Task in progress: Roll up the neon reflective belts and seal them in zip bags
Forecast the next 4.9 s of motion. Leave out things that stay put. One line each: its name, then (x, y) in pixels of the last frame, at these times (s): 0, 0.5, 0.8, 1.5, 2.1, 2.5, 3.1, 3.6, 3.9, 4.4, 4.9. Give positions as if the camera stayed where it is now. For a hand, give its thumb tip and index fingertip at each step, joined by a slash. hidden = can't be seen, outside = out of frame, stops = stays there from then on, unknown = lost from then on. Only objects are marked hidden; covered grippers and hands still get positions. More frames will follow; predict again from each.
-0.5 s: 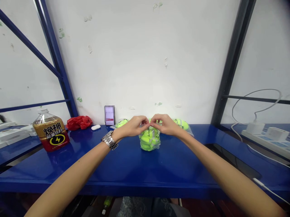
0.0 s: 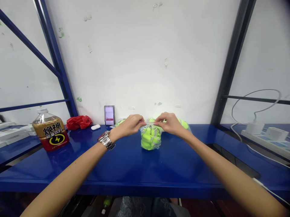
zip bag with rolled neon belt: (150, 137) (150, 137) (150, 137) (137, 126) stops
clear zip bag: hidden (154, 123) (154, 123) (154, 123) (153, 128) (153, 131) (154, 130) (154, 131) (152, 133) (152, 136) (157, 134)
neon reflective belt with black buckle: hidden (154, 122) (154, 122) (154, 122) (154, 127) (153, 129) (154, 129) (153, 131) (151, 132) (151, 135) (156, 134)
left hand: (145, 124)/(143, 125) (139, 123)/(137, 125) (149, 138)/(150, 120) (142, 140)/(140, 131) (146, 134)/(144, 136) (150, 134)/(149, 140) (150, 138)/(150, 141) (144, 136)/(141, 141) (146, 134)/(145, 134) (139, 130)/(135, 129) unknown
right hand: (155, 124)/(155, 125) (158, 124)/(157, 122) (154, 125)/(153, 125) (159, 135)/(157, 133) (156, 133)/(156, 135) (151, 138)/(151, 141) (153, 139)/(153, 141) (162, 129)/(163, 132) (161, 127)/(161, 131) (162, 125)/(163, 132) (171, 124)/(168, 128)

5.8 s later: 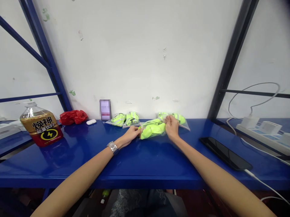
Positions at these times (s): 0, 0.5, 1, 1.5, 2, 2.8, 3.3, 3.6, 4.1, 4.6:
clear zip bag: (154, 128) (156, 126) (165, 122) (159, 131) (148, 117) hidden hidden hidden hidden hidden
neon reflective belt with black buckle: (152, 129) (148, 128) (138, 134) (137, 138) (137, 138) (143, 123) (147, 124) (147, 123) (152, 124) (148, 124)
left hand: (146, 130)/(145, 135) (143, 127)/(143, 130) (132, 129)/(134, 124) (154, 122)/(152, 124) (140, 113)/(139, 115) (144, 119)/(143, 111) (149, 123)/(146, 116) (149, 123)/(144, 114) (154, 129)/(148, 118) (150, 123)/(143, 124)
right hand: (168, 116)/(166, 122) (167, 114)/(166, 120) (179, 111)/(177, 115) (169, 111)/(167, 116) (168, 112)/(166, 112) (154, 119)/(147, 120) (149, 128)/(147, 118) (155, 125)/(149, 122) (158, 122)/(156, 121) (160, 116)/(155, 114)

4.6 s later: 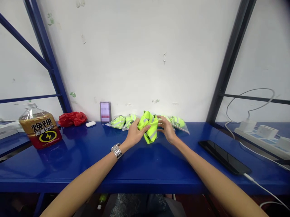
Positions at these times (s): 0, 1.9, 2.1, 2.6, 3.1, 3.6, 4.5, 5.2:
neon reflective belt with black buckle: (149, 127) (146, 104) (152, 123) (148, 128) (147, 128) (148, 128) (148, 130) (147, 133)
left hand: (150, 126)/(143, 127) (134, 111)/(131, 106) (143, 128)/(150, 127) (145, 147)/(144, 136) (146, 136)/(144, 138) (136, 128)/(136, 131) (139, 129)/(139, 133) (147, 136)/(144, 142)
right hand: (160, 120)/(155, 117) (164, 106)/(165, 106) (155, 114)/(155, 111) (150, 136)/(147, 135) (149, 138)/(147, 135) (160, 131)/(159, 130) (155, 147)/(155, 139) (155, 147)/(150, 130)

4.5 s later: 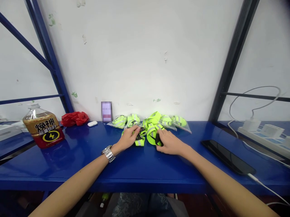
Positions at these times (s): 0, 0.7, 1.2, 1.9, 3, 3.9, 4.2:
neon reflective belt with black buckle: (150, 129) (149, 132) (149, 132) (150, 131) (155, 126) (154, 126) (152, 126)
left hand: (140, 129)/(141, 133) (148, 136)/(146, 142) (147, 131)/(147, 128) (147, 127)/(146, 126) (151, 136)/(152, 133) (148, 119)/(148, 120) (148, 121)/(147, 122)
right hand: (157, 146)/(157, 138) (157, 147)/(152, 129) (151, 141)/(151, 123) (149, 141)/(149, 125) (159, 132)/(159, 125) (158, 134)/(152, 125) (155, 134)/(152, 126)

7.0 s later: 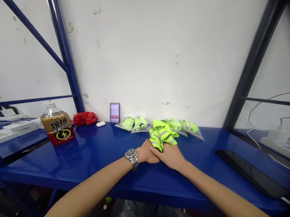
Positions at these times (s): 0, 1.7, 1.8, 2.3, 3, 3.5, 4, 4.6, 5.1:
neon reflective belt with black buckle: (162, 134) (155, 132) (155, 132) (154, 133) (153, 130) (155, 132) (153, 134) stops
left hand: (166, 156)/(165, 153) (158, 157)/(165, 142) (157, 159)/(165, 143) (158, 159)/(164, 145) (154, 146)/(159, 142) (154, 147)/(157, 142) (153, 142)/(153, 145) (154, 143)/(153, 140) (157, 154)/(159, 143)
right hand: (153, 147)/(158, 148) (159, 150)/(161, 151) (159, 151)/(162, 153) (162, 155)/(158, 144) (158, 149)/(154, 141) (158, 146)/(159, 147) (158, 144)/(162, 148) (158, 144)/(160, 141) (157, 141)/(161, 139)

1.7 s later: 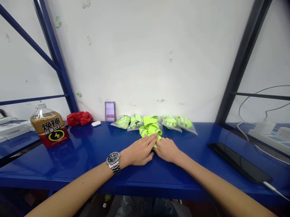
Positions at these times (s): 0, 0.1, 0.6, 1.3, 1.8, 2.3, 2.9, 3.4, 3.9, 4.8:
neon reflective belt with black buckle: (151, 129) (150, 129) (149, 130) (148, 127) (151, 129) (148, 131) (150, 132) (149, 132) (148, 131) (150, 140)
left hand: (153, 153)/(160, 138) (152, 155)/(160, 139) (154, 155)/(159, 141) (150, 143)/(155, 138) (150, 143)/(152, 139) (149, 139)/(148, 142) (150, 140)/(149, 137) (153, 151)/(155, 139) (153, 145)/(153, 140) (148, 146)/(153, 139)
right hand: (155, 146)/(157, 147) (155, 147)/(158, 149) (157, 151)/(153, 140) (153, 146)/(150, 138) (154, 143)/(155, 144) (154, 141)/(158, 144) (154, 141)/(155, 138) (153, 138)/(156, 136) (155, 145)/(152, 138) (160, 145)/(156, 145)

